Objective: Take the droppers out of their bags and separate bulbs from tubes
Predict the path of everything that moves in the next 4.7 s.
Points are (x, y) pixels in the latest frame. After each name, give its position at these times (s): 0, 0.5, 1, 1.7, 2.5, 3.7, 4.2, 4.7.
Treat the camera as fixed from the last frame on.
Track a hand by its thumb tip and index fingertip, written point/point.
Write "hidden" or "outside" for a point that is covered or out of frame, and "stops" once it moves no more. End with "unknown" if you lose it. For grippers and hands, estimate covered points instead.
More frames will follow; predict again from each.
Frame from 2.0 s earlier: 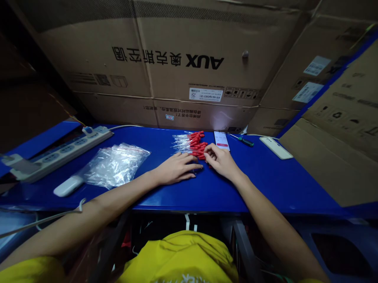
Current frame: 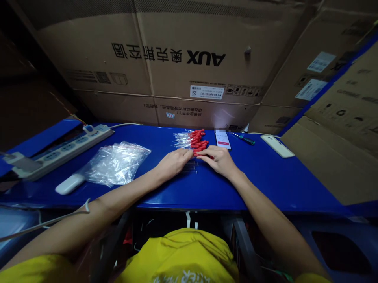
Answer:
left hand: (187, 158)/(190, 160) (188, 157)/(190, 160) (188, 156)/(190, 159) (188, 156)/(190, 159) (185, 159)/(188, 155) (187, 155)/(187, 151) (197, 153)/(197, 153) (189, 155)/(192, 156)
right hand: (198, 157)/(195, 156) (201, 156)/(197, 156) (202, 155)/(200, 155) (204, 154)/(201, 155) (204, 162)/(204, 160) (209, 150)/(209, 148) (204, 152)/(200, 150) (202, 152)/(198, 151)

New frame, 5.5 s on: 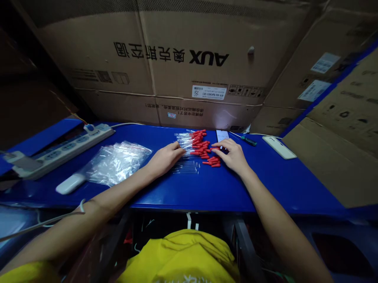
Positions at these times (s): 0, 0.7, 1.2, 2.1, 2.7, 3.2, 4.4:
left hand: (185, 154)/(184, 155) (191, 160)/(188, 161) (192, 129)/(193, 128) (196, 145)/(194, 148) (197, 148)/(194, 152) stops
right hand: (213, 148)/(212, 147) (216, 151)/(213, 152) (195, 153)/(196, 149) (198, 146)/(195, 144) (203, 146)/(198, 145) (205, 145)/(201, 145) (208, 144)/(205, 144)

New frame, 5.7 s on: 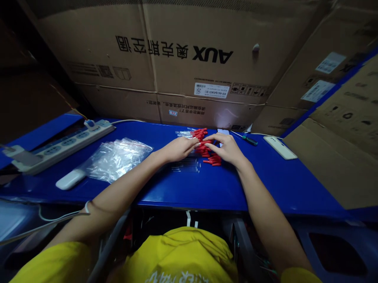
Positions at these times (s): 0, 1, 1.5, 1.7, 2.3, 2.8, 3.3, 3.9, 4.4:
glass dropper with red bulb: (201, 141) (200, 141) (208, 128) (208, 129) (201, 143) (200, 147) (201, 147) hidden hidden
left hand: (200, 146)/(197, 150) (196, 139)/(191, 147) (205, 138)/(207, 132) (203, 139)/(207, 135) (200, 150)/(197, 152) (200, 154)/(193, 159) (199, 153)/(192, 157) (187, 132)/(189, 133) (187, 132)/(183, 133)
right hand: (205, 145)/(201, 142) (204, 142)/(202, 141) (206, 132)/(200, 133) (202, 134)/(196, 134) (204, 150)/(200, 147) (205, 151)/(205, 153) (210, 149)/(209, 152) (210, 136)/(206, 136) (186, 158)/(187, 157)

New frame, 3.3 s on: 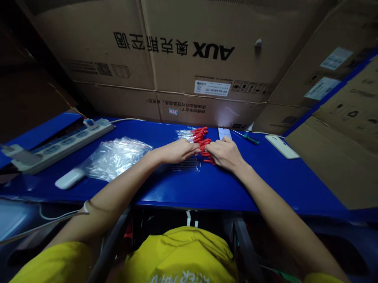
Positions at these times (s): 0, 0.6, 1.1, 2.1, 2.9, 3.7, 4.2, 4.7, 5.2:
glass dropper with red bulb: hidden hidden hidden hidden hidden hidden (199, 139) (196, 142) (195, 147)
left hand: (199, 152)/(192, 157) (187, 132)/(189, 132) (187, 131)/(183, 132) (198, 145)/(197, 147) (198, 151)/(197, 152) (190, 130)/(189, 120) (198, 140)/(200, 141) (195, 147)/(192, 149) (195, 152)/(187, 156)
right hand: (211, 148)/(209, 152) (210, 135)/(207, 135) (186, 157)/(187, 157) (208, 147)/(209, 147) (204, 156)/(208, 155) (207, 139)/(211, 142) (201, 144)/(198, 139) (199, 147)/(198, 147) (198, 152)/(201, 154)

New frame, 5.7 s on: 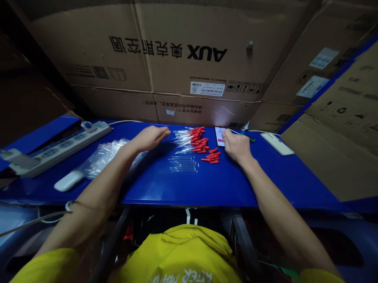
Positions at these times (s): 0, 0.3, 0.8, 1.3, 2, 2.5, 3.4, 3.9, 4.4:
glass dropper with red bulb: hidden hidden hidden hidden (203, 148) (196, 144) (193, 141) (191, 143) (193, 147)
left hand: (176, 136)/(169, 141) (184, 134)/(185, 133) (184, 133)/(184, 134) (190, 140)/(188, 141) (192, 149)/(191, 147) (191, 149)/(191, 149) (196, 142)/(192, 140) (191, 148)/(186, 150) (188, 149)/(180, 153)
right hand: (218, 137)/(218, 140) (205, 138)/(203, 136) (187, 153)/(187, 152) (187, 154)/(188, 153) (211, 147)/(212, 147) (201, 148)/(200, 145) (195, 146)/(195, 143) (193, 148)/(195, 149) (198, 150)/(202, 149)

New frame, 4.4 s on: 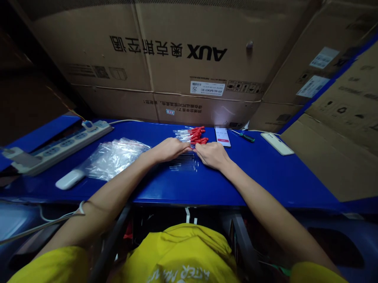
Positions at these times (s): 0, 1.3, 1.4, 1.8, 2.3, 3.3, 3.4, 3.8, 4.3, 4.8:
left hand: (188, 148)/(180, 152) (188, 141)/(189, 141) (189, 142)/(190, 141) (192, 145)/(194, 139) (188, 149)/(188, 149) (190, 151)/(190, 150) (190, 151)/(190, 151) (192, 143)/(191, 143) (193, 145)/(195, 139) (192, 150)/(186, 151)
right hand: (197, 149)/(201, 148) (188, 156)/(188, 155) (188, 156)/(188, 155) (192, 147)/(192, 144) (218, 144)/(212, 143) (216, 148)/(216, 149) (216, 147)/(216, 148) (202, 144)/(202, 142) (197, 147)/(195, 145) (195, 150)/(197, 152)

